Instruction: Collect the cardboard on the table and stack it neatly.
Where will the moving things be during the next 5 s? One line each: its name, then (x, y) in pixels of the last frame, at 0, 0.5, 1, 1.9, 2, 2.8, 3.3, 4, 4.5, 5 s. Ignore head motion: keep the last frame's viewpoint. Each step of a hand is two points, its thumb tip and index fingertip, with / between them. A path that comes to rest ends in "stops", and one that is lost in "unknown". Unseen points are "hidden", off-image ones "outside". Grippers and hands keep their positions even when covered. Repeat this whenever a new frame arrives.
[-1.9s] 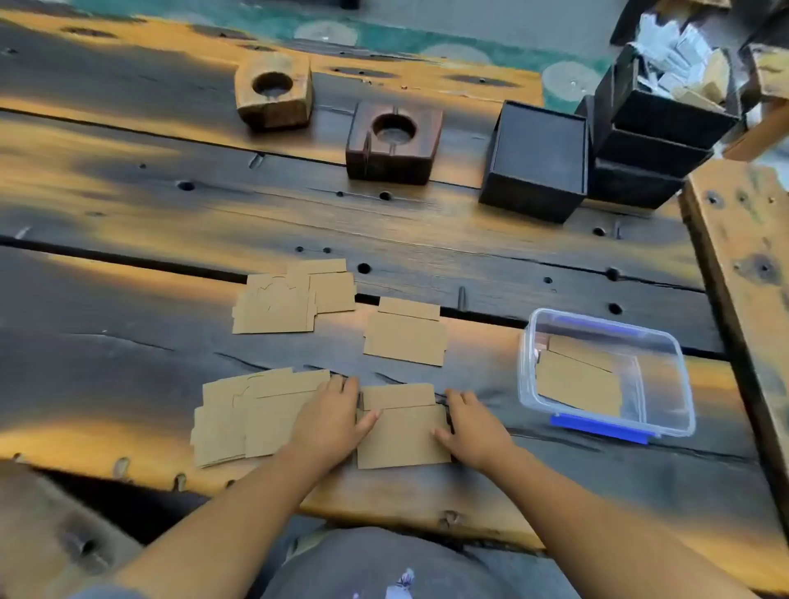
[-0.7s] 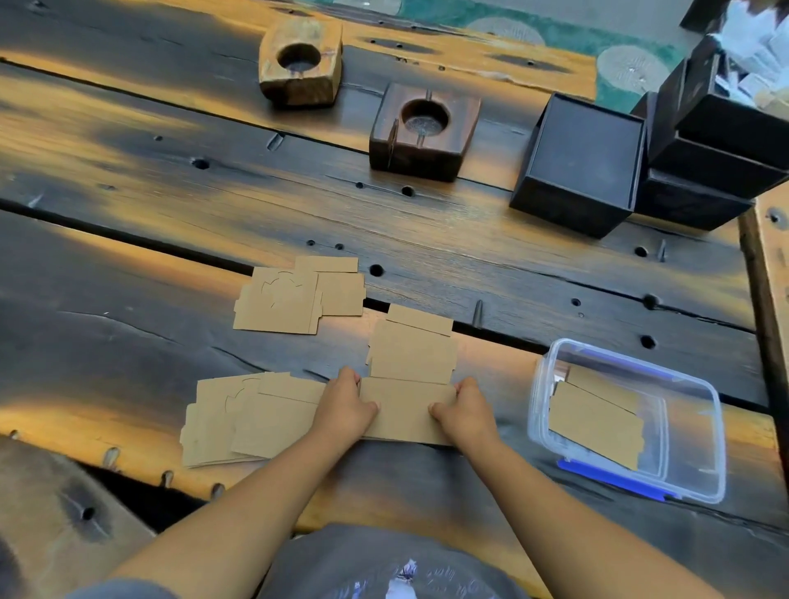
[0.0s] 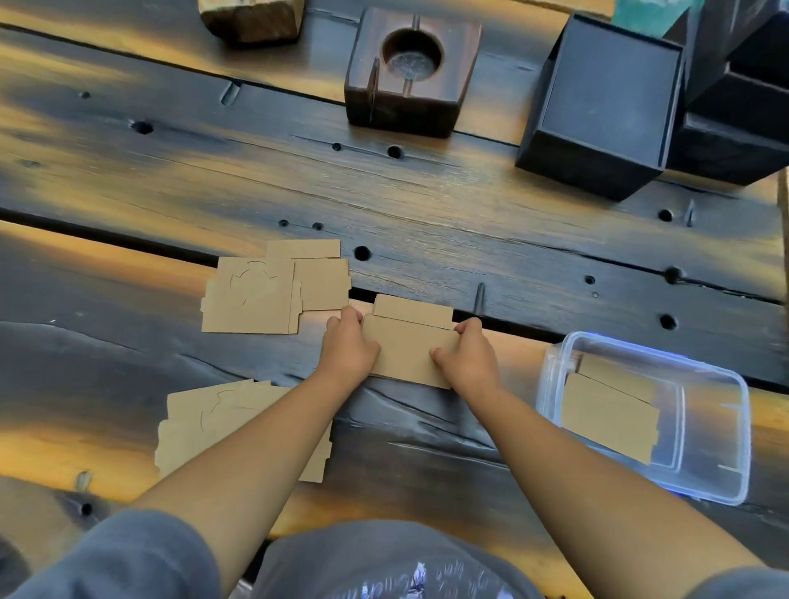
stack of brown cardboard pieces: (408, 343) (409, 348) (334, 330) (255, 300) (254, 303) (301, 279) (298, 282) (279, 427) (277, 439) (219, 433)
left hand: (373, 342)/(363, 323) (378, 344)/(360, 330) (300, 328)/(282, 319) (227, 306)/(207, 291) (224, 309)/(205, 296) (272, 287)/(253, 277) (270, 290)/(264, 285) (242, 428)/(228, 413) (245, 442)/(217, 424) (184, 442)/(157, 426)
right hand: (433, 348)/(457, 330) (431, 347)/(457, 341) (359, 323)/(382, 312) (280, 298)/(304, 280) (278, 301)/(300, 285) (332, 274)/(338, 260) (327, 276)/(339, 273) (315, 427)/(331, 419) (312, 432)/(332, 420) (252, 416)/(271, 399)

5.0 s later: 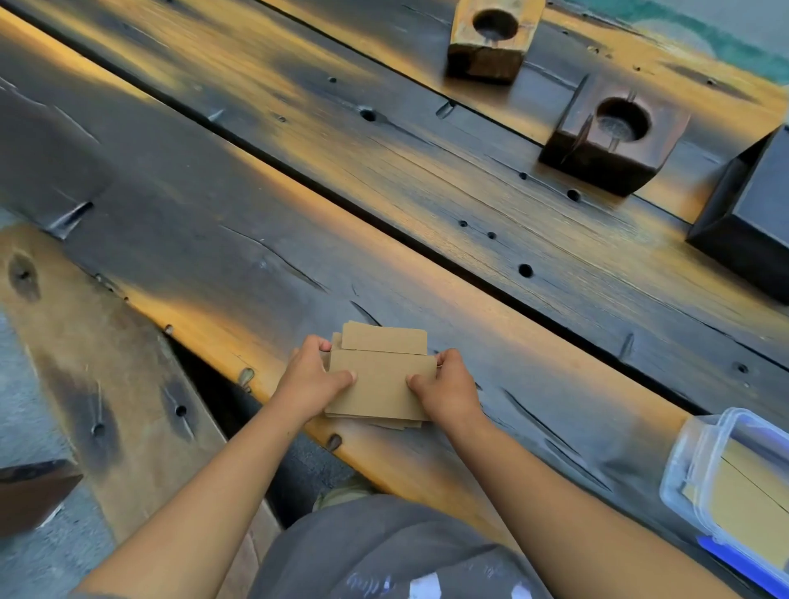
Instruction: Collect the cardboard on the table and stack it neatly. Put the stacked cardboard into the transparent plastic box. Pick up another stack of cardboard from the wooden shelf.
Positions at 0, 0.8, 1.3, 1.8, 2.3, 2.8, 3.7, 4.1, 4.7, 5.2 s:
stack of brown cardboard pieces: (381, 375) (376, 378) (414, 394) (630, 416) outside outside (786, 520) outside outside hidden
left hand: (353, 371)/(333, 351) (354, 375)/(323, 359) (406, 394)/(386, 384) (631, 421)/(585, 389) outside outside/(746, 464) (769, 509)/(730, 460) outside outside unknown
right hand: (413, 372)/(431, 364) (397, 377)/(426, 374) (431, 393)/(447, 397) (659, 432)/(656, 422) outside outside outside outside outside unknown

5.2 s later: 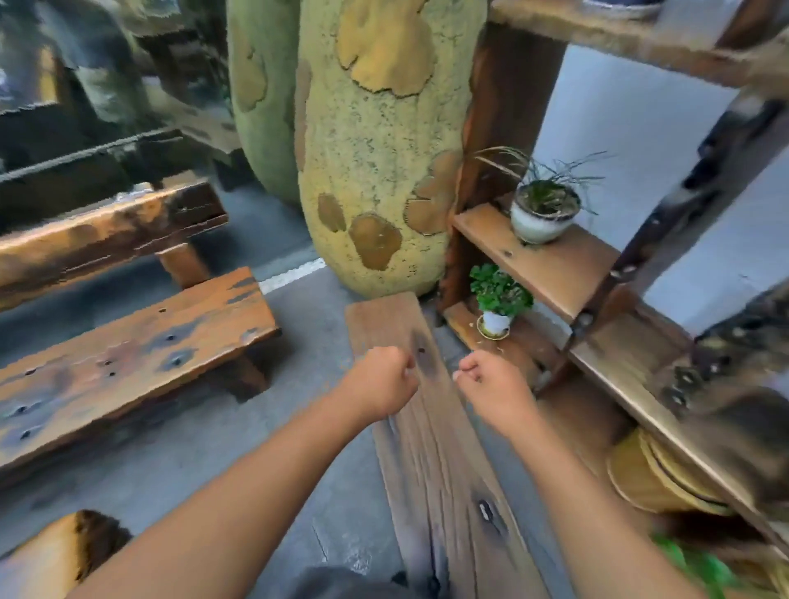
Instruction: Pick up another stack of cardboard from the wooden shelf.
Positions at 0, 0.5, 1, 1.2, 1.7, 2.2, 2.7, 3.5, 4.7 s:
left hand: (408, 372)/(406, 370) (629, 378)/(625, 372) (769, 211)/(768, 208) outside outside outside outside (788, 106)/(776, 76) outside
right hand: (454, 373)/(457, 372) (651, 403)/(654, 403) outside outside outside outside outside outside unknown

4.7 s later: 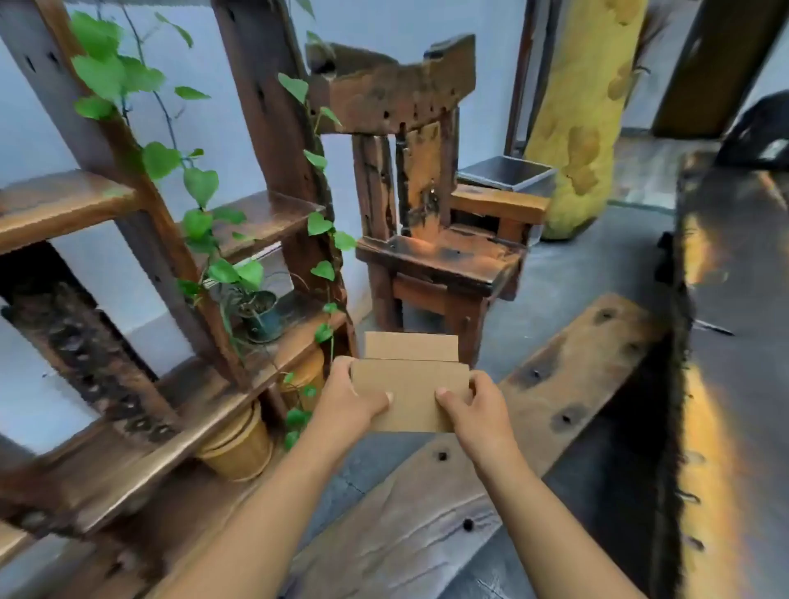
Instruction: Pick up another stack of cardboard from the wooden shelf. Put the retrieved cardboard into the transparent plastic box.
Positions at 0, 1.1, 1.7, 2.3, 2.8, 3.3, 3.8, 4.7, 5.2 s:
stack of brown cardboard pieces: (411, 384) outside hidden hidden hidden hidden hidden hidden hidden
left hand: (392, 394)/(370, 371) outside unknown
right hand: (440, 389)/(450, 391) outside unknown

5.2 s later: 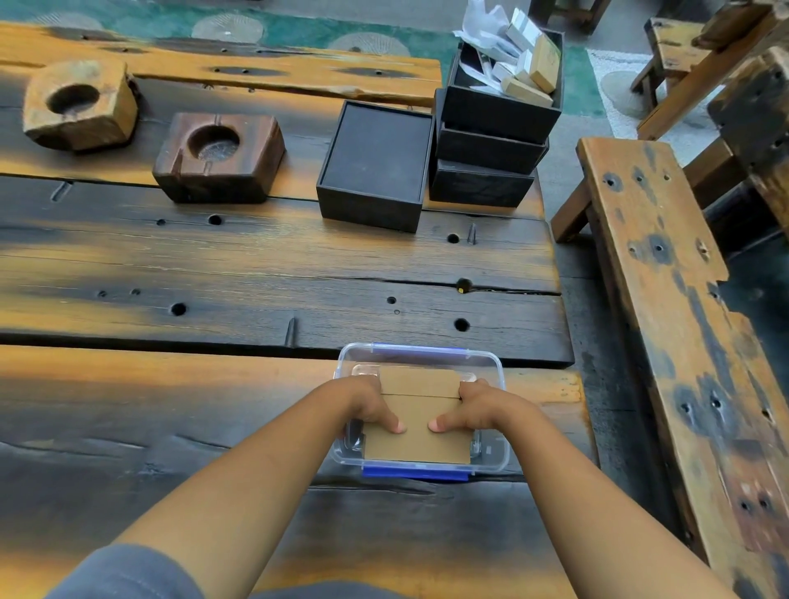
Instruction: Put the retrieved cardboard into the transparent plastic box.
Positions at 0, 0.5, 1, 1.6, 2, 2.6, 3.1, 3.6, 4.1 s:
left hand: (406, 434)/(382, 404) (411, 431)/(376, 410) (410, 433)/(372, 414) (411, 433)/(375, 413) (412, 434)/(373, 415) (407, 432)/(375, 414) (416, 422)/(375, 413) (410, 424)/(367, 400) (411, 419)/(363, 382)

